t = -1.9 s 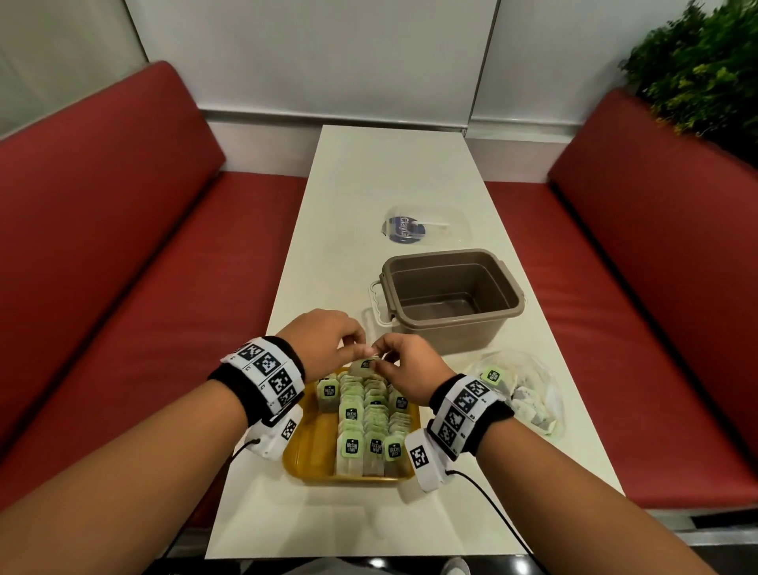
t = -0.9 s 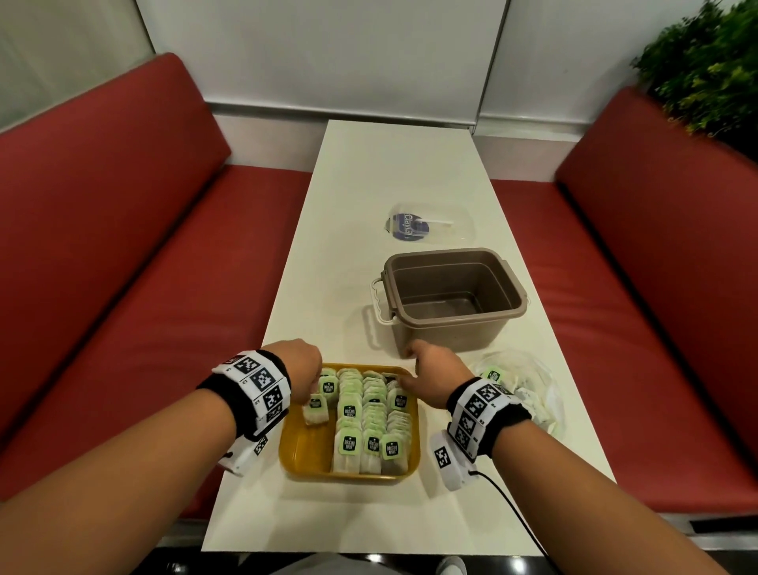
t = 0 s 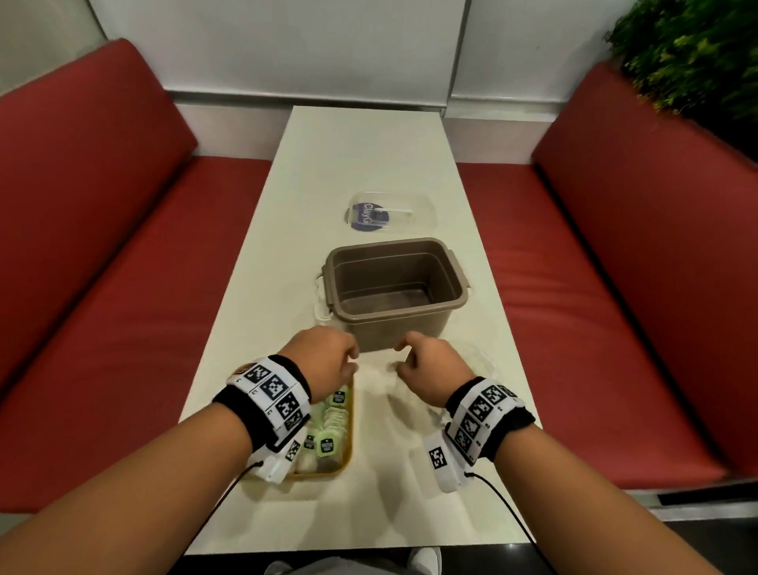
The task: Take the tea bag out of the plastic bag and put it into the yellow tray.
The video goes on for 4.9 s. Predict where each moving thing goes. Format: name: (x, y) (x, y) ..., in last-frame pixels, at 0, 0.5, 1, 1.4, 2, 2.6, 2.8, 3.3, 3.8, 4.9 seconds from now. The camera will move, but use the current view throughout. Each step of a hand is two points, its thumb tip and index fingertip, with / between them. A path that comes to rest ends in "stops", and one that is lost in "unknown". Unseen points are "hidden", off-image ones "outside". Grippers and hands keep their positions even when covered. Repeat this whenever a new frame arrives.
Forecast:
tea bag with green tag: hidden hidden hidden hidden hidden (435, 362) (403, 366) (321, 362) (260, 409) hidden
tea bag with green tag: hidden hidden hidden (490, 370) (508, 370) (444, 365) (421, 363) (358, 357) (332, 371) (336, 379)
left hand: (357, 360)/(357, 352) (438, 376)/(453, 358) (456, 367)/(457, 368) (492, 368)/(495, 359) (470, 372)/(473, 378) (434, 354)/(435, 349) (403, 352)/(400, 350) (310, 354)/(315, 350) (259, 402)/(254, 394) (260, 396)/(250, 390)
right hand: (399, 361)/(396, 349) (471, 414)/(471, 369) (471, 403)/(469, 357) (479, 386)/(479, 370) (501, 375)/(509, 372) (449, 358)/(433, 355) (406, 369)/(407, 358) (342, 370)/(341, 358) (330, 376)/(335, 379) (331, 383)/(335, 385)

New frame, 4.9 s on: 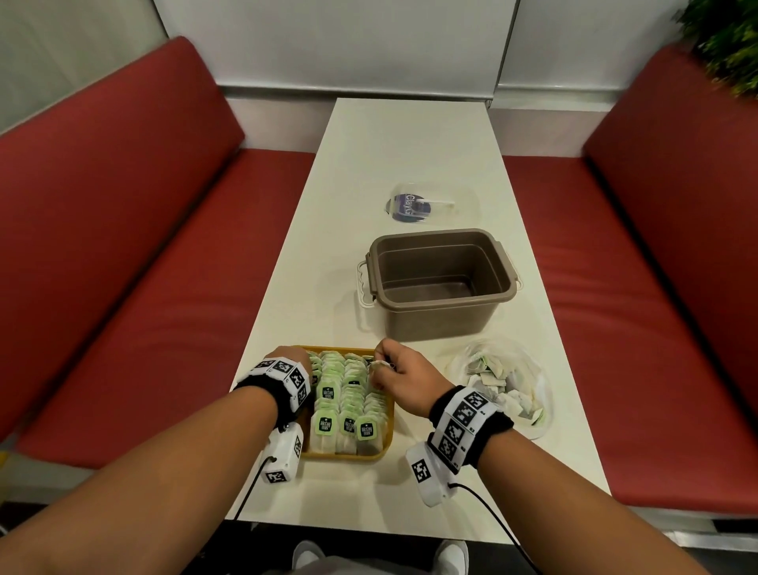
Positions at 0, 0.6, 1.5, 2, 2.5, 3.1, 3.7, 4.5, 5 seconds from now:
tea bag with green tag: (379, 365) (357, 357) (348, 354) (301, 376) hidden hidden hidden (311, 382) (311, 382)
left hand: (303, 377)/(294, 371) (350, 357)/(348, 347) (343, 355)/(337, 352) (286, 379)/(285, 381) (285, 397)/(286, 394) (282, 402)/(280, 407) (291, 395)/(296, 384) (490, 371)/(499, 370) (510, 399)/(506, 392)
right hand: (374, 369)/(378, 371) (355, 355)/(353, 354) (351, 345)/(359, 350) (364, 357)/(362, 344) (390, 389)/(382, 348) (390, 391)/(382, 349) (387, 390)/(379, 349) (517, 390)/(507, 369) (524, 423)/(523, 374)

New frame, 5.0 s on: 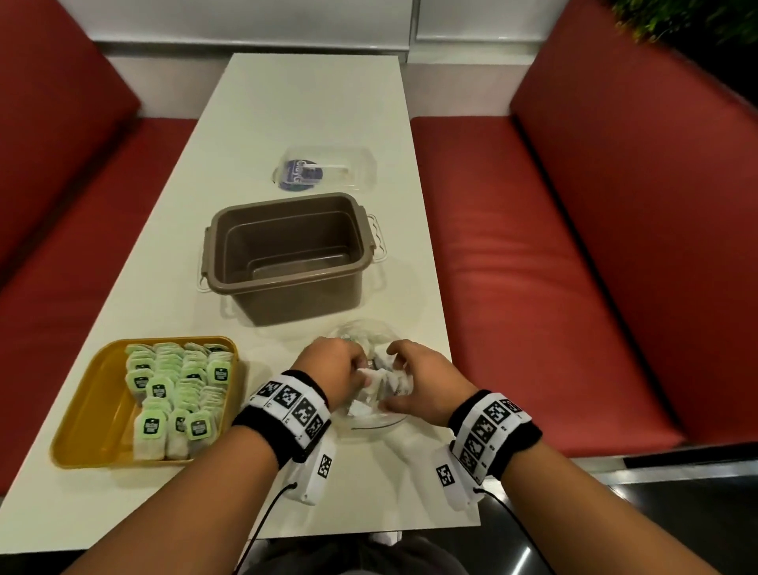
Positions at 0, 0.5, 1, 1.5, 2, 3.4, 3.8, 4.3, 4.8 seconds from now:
tea bag with green tag: (372, 382) (385, 355) (376, 347) (341, 343) (277, 329) (153, 335) (160, 320) (137, 294) (136, 318)
tea bag with green tag: hidden hidden hidden hidden hidden (176, 322) (199, 309) (210, 305) (188, 314)
left hand: (367, 379)/(364, 371) (383, 355)/(387, 340) (372, 347)/(373, 340) (331, 337)/(326, 327) (261, 320)/(257, 306) (145, 333)/(140, 311) (147, 321)/(164, 316) (128, 298)/(134, 291) (118, 316)/(126, 304)
right hand: (380, 403)/(387, 349) (382, 363)/(398, 362) (372, 352)/(396, 354) (350, 347)/(348, 332) (294, 319)/(303, 321) (177, 333)/(182, 326) (183, 312)/(177, 299) (188, 304)/(184, 302) (152, 317)/(157, 314)

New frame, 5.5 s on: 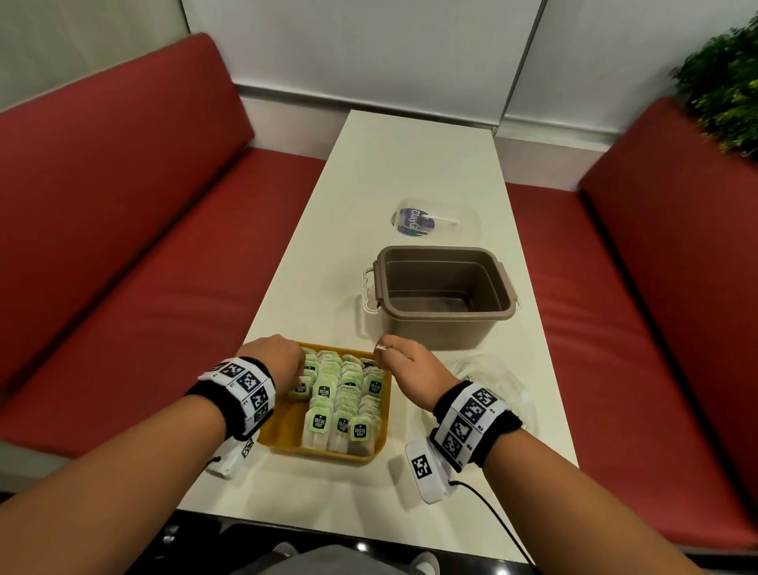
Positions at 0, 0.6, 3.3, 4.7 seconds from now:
tea bag with green tag: (381, 347) (368, 366) hidden (305, 396)
left hand: (295, 376)/(295, 373) (283, 387)/(287, 379) (292, 392)/(285, 383) (535, 380)/(538, 381)
right hand: (380, 350)/(384, 367) (370, 363)/(371, 370) (394, 392)/(381, 370) (526, 394)/(528, 388)

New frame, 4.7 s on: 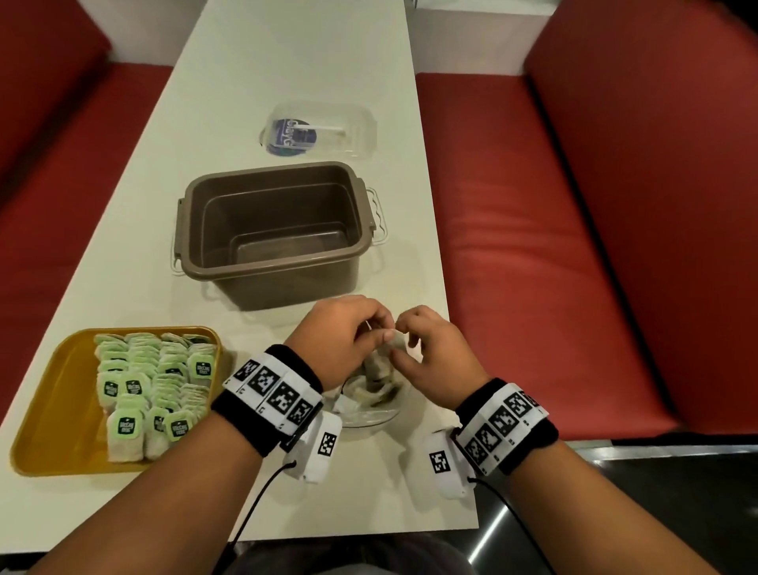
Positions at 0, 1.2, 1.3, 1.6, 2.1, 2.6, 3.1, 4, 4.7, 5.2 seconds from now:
tea bag with green tag: hidden (324, 333) (306, 331) (248, 349) (100, 357) (41, 399) (97, 403) (50, 418) (50, 418) hidden
tea bag with green tag: (396, 341) (361, 337) (350, 335) (300, 338) (176, 350) (160, 354) (176, 364) (157, 362) (86, 354) (62, 412)
left hand: (388, 332)/(391, 331) (329, 327)/(331, 317) (312, 325)/(318, 316) (244, 343)/(259, 319) (114, 340)/(129, 334) (56, 392)/(71, 369) (77, 397)/(85, 384) (100, 350)/(89, 343) (65, 346)/(83, 330) (50, 408)/(73, 395)
right hand: (385, 347)/(390, 338) (351, 353)/(350, 328) (325, 361)/(332, 329) (272, 357)/(278, 340) (147, 367)/(148, 362) (129, 362)/(146, 353) (163, 366)/(171, 365) (160, 364)/(157, 357) (100, 370)/(98, 358) (168, 368)/(185, 333)

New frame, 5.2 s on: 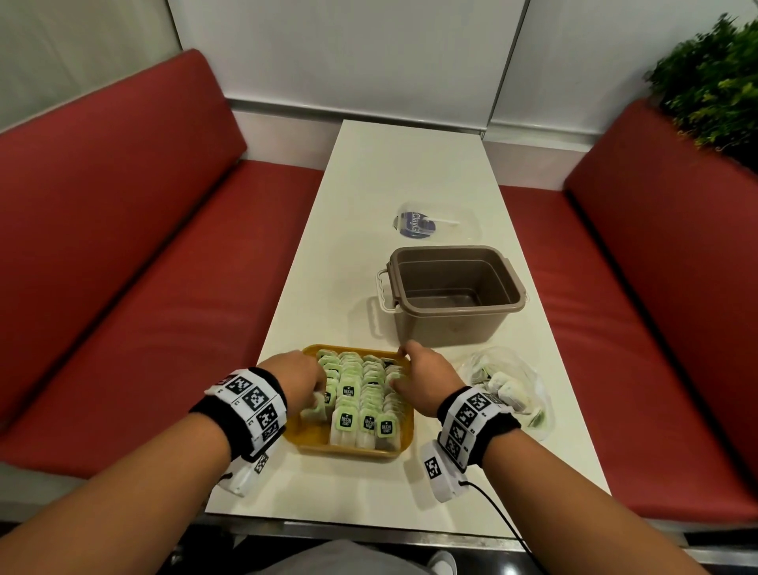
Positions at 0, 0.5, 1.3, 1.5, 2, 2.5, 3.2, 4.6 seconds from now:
tea bag with green tag: hidden hidden hidden hidden hidden (513, 382) (513, 372) (317, 401)
tea bag with green tag: hidden hidden hidden hidden hidden (543, 381) (544, 371) (384, 373)
left hand: (313, 397)/(320, 391) (325, 413)/(320, 375) (397, 367)/(395, 351) (488, 376)/(486, 366) (517, 382)/(513, 382) (505, 361)/(508, 362) (513, 381)/(518, 371) (314, 397)/(317, 387)
right hand: (391, 377)/(397, 354) (408, 381)/(404, 360) (459, 372)/(454, 358) (525, 377)/(510, 365) (535, 405)/(529, 383) (537, 385)/(548, 388) (541, 382)/(533, 366) (388, 373)/(383, 382)

